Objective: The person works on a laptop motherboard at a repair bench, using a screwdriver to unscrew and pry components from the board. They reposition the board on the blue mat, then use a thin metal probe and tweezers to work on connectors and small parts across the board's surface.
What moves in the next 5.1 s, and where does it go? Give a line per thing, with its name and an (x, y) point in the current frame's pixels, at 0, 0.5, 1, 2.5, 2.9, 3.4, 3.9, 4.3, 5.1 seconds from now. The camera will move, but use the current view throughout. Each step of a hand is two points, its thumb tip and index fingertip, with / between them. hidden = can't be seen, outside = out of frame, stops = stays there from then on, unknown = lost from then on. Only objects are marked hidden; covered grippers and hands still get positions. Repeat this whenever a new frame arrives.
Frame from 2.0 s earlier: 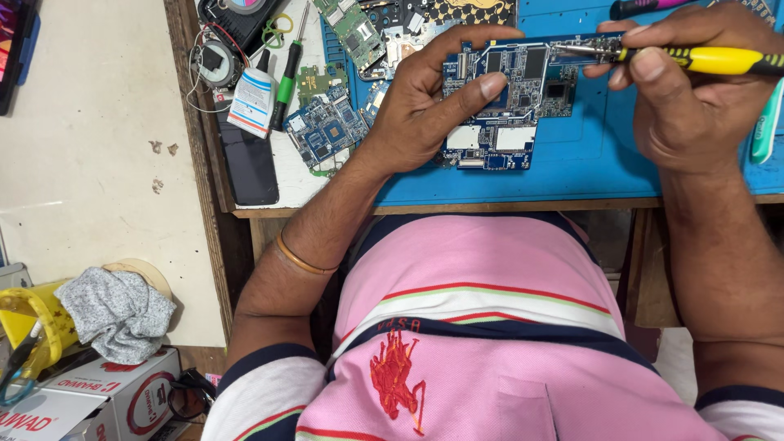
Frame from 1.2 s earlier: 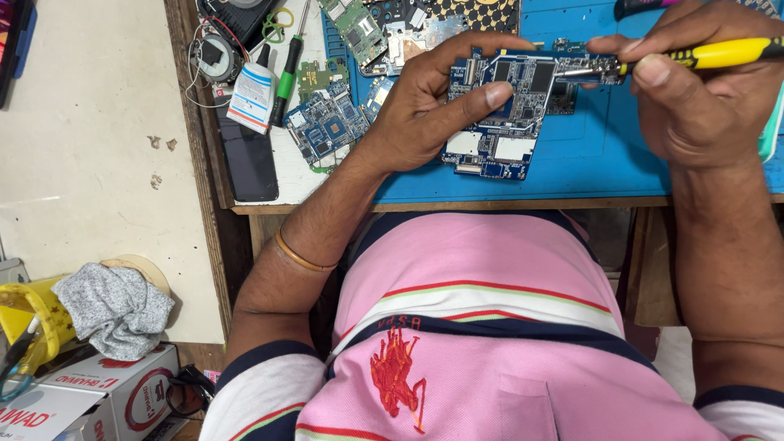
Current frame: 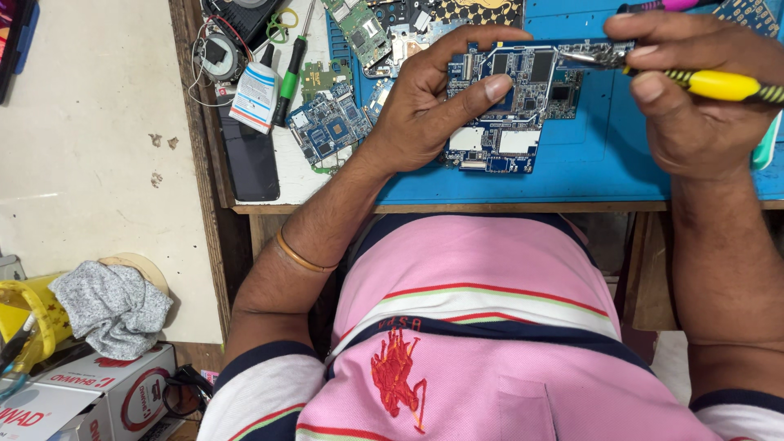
blue L-shaped motherboard: (505, 100) (464, 147) (406, 145) (213, 214) (246, 203) (335, 262) outside outside outside
yellow and black screwdriver: (698, 81) (645, 135) (578, 129) (323, 218) (374, 202) (490, 264) hidden hidden hidden
left hand: (502, 92)/(518, 53) (453, 134)/(467, 94) (392, 140)/(406, 103) (197, 208)/(211, 168) (222, 184)/(235, 145) (320, 264)/(332, 224) outside unknown
right hand: (626, 72)/(635, 56) (583, 122)/(595, 103) (523, 124)/(532, 111) (281, 212)/(298, 191) (327, 180)/(338, 160) (450, 257)/(462, 233) unknown

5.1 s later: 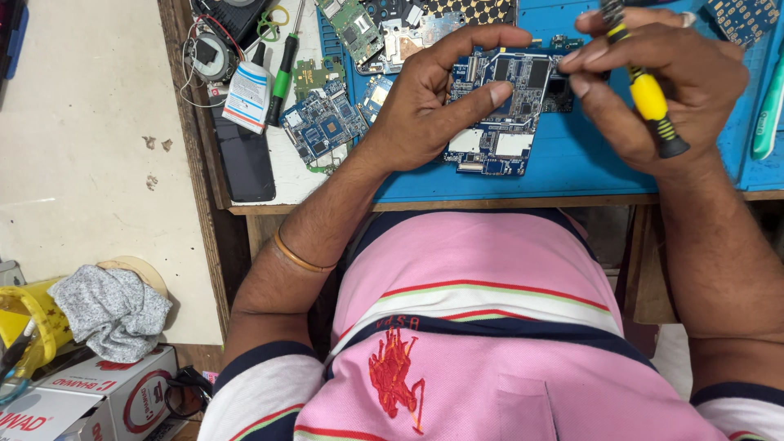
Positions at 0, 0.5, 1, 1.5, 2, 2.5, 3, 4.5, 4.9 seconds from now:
blue L-shaped motherboard: (502, 108) (424, 129) (409, 170) (390, 191) (348, 219) (331, 236) (322, 243) (335, 160) (388, 140)
yellow and black screwdriver: (641, 78) (619, 110) (543, 163) (521, 184) (467, 221) (456, 234) (450, 247) (493, 139) (525, 90)
left hand: (499, 94)/(512, 49) (419, 124)/(423, 74) (403, 163)/(404, 125) (383, 179)/(385, 142) (337, 213)/(339, 178) (322, 228)/(322, 195) (314, 234)/(310, 201) (315, 154)/(343, 144) (370, 125)/(397, 115)
right hand: (581, 71)/(593, 61) (576, 117)/(569, 93) (512, 153)/(506, 139) (489, 171)/(483, 161) (431, 209)/(430, 193) (422, 218)/(423, 209) (415, 230)/(416, 217) (447, 130)/(447, 119) (490, 96)/(491, 88)

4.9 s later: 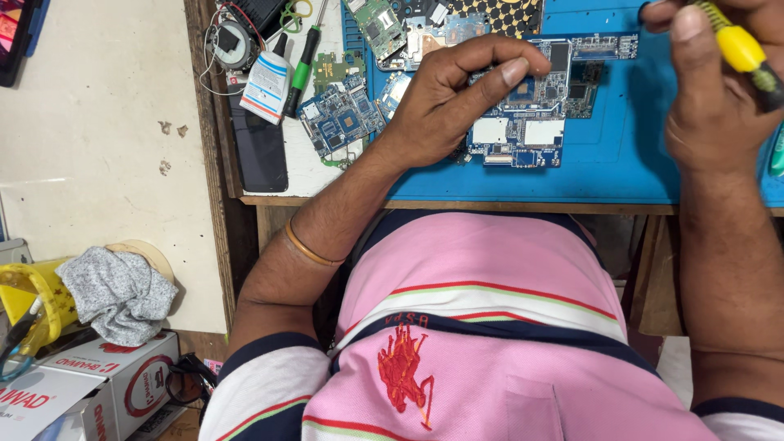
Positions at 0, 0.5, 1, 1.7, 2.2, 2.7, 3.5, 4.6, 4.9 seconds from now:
blue L-shaped motherboard: (528, 98) (533, 97) (526, 97) (513, 103) (509, 97) (561, 42) (567, 41) (589, 35) (556, 66)
yellow and black screwdriver: (729, 36) (673, 61) (661, 61) (644, 66) (653, 60) (719, 20) (728, 16) (751, 96) (671, 125)
left hand: (513, 75)/(542, 66) (526, 72)/(545, 61) (522, 77)/(536, 68) (507, 79)/(524, 67) (493, 87)/(508, 66) (489, 51)/(504, 40) (507, 48)/(519, 42) (616, 293)/(643, 303) (649, 309)/(695, 319)
right hand: (669, 45)/(667, 37) (617, 52)/(623, 47) (611, 57)/(616, 49) (596, 59)/(600, 52) (603, 58)/(608, 53) (682, 34)/(662, 42) (683, 29)/(666, 33) (701, 71)/(719, 45) (630, 98)/(637, 97)

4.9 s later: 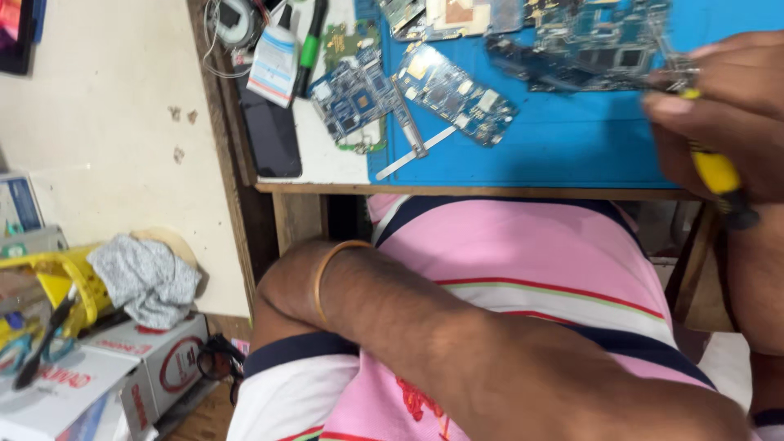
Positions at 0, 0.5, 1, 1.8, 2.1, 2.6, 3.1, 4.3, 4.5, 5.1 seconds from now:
blue L-shaped motherboard: (551, 66) (642, 11) (612, 87) (576, 102) (566, 87) (581, 101) (578, 104) (582, 100) (581, 105) (575, 108)
yellow and black screwdriver: (704, 149) outside outside outside outside outside outside outside outside outside
left hand: (647, 423)/outside (622, 164)/outside (560, 182)/(568, 5) (540, 195)/(530, 37) (544, 186)/(501, 23) (552, 200)/(523, 30) (551, 213)/(528, 30) (558, 204)/(527, 40) (555, 216)/(534, 39) (550, 217)/(520, 53)
right hand: (651, 107)/(658, 113) outside outside (773, 33)/outside outside (772, 45)/outside (764, 49)/outside (754, 45)/outside (755, 52)/outside (746, 52)/outside

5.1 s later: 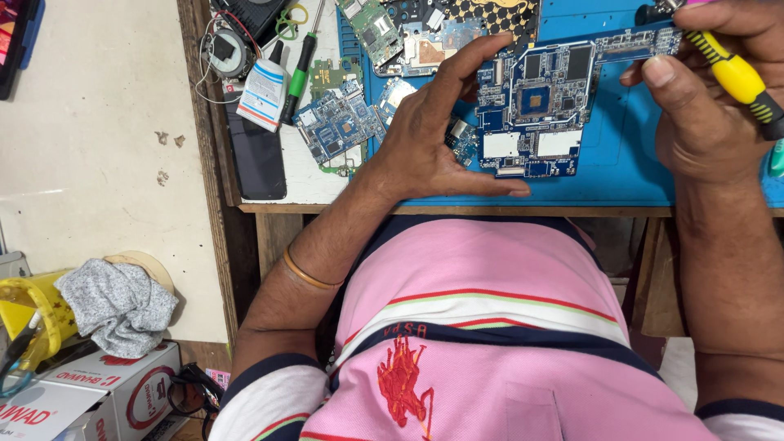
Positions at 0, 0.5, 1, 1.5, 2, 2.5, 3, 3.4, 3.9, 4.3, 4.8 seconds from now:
blue L-shaped motherboard: (537, 107) (529, 101) (526, 100) (509, 76) (508, 78) (510, 84) (510, 83) (505, 77) (501, 79) (506, 87) (507, 88)
yellow and black screwdriver: (728, 66) (723, 64) (721, 65) (737, 55) (691, 95) (696, 87) (681, 91) (624, 118) (629, 110) (669, 86) (670, 85)
left hand: (519, 199)/(493, 53) (514, 189)/(483, 46) (510, 186)/(478, 42) (509, 166)/(459, 21) (502, 168)/(450, 22) (503, 172)/(460, 21) (502, 173)/(456, 29) (502, 165)/(452, 29) (498, 165)/(448, 30) (499, 179)/(456, 33) (500, 182)/(453, 32)
right hand: (660, 67)/(686, 38) (654, 66)/(680, 33) (654, 67)/(680, 32) (761, 67)/(710, 44) (649, 87)/(644, 71) (648, 83)/(645, 72) (632, 87)/(635, 70) (578, 100)/(593, 84) (573, 102)/(600, 82) (617, 80)/(626, 70) (621, 80)/(626, 70)

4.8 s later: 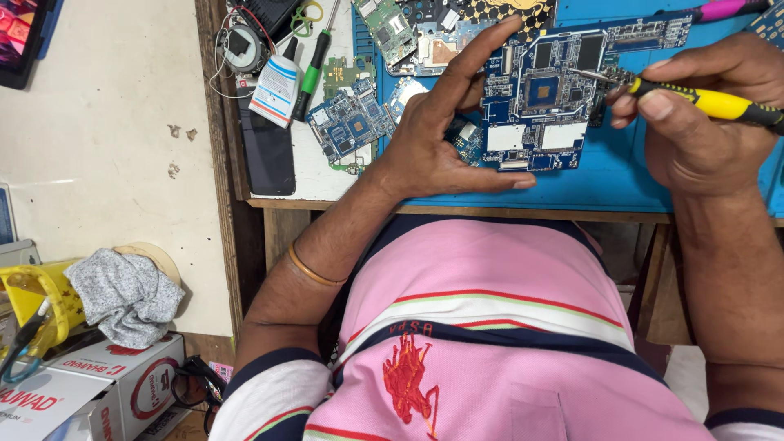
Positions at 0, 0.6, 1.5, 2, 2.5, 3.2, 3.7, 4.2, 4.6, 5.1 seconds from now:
blue L-shaped motherboard: (543, 99) (545, 96) (544, 109) (540, 104) (540, 106) (551, 116) (548, 103) (550, 106) (553, 109) (514, 57)
yellow and black screwdriver: (699, 99) (688, 110) (697, 84) (701, 60) (629, 143) (651, 122) (641, 108) (652, 107) (656, 99) (616, 142)
left hand: (529, 187)/(495, 46) (529, 184)/(506, 35) (525, 191)/(512, 48) (526, 185)/(498, 50) (525, 187)/(508, 51) (526, 193)/(527, 57) (533, 183)/(515, 43) (530, 181)/(519, 43) (528, 183)/(519, 52) (522, 136)/(464, 7)
right hand: (652, 93)/(656, 84) (640, 102)/(652, 88) (643, 82)/(651, 78) (711, 83)/(708, 75) (593, 142)/(604, 120) (629, 129)/(621, 108) (626, 108)/(615, 98) (632, 109)/(622, 99) (639, 96)/(626, 92) (585, 134)/(592, 122)

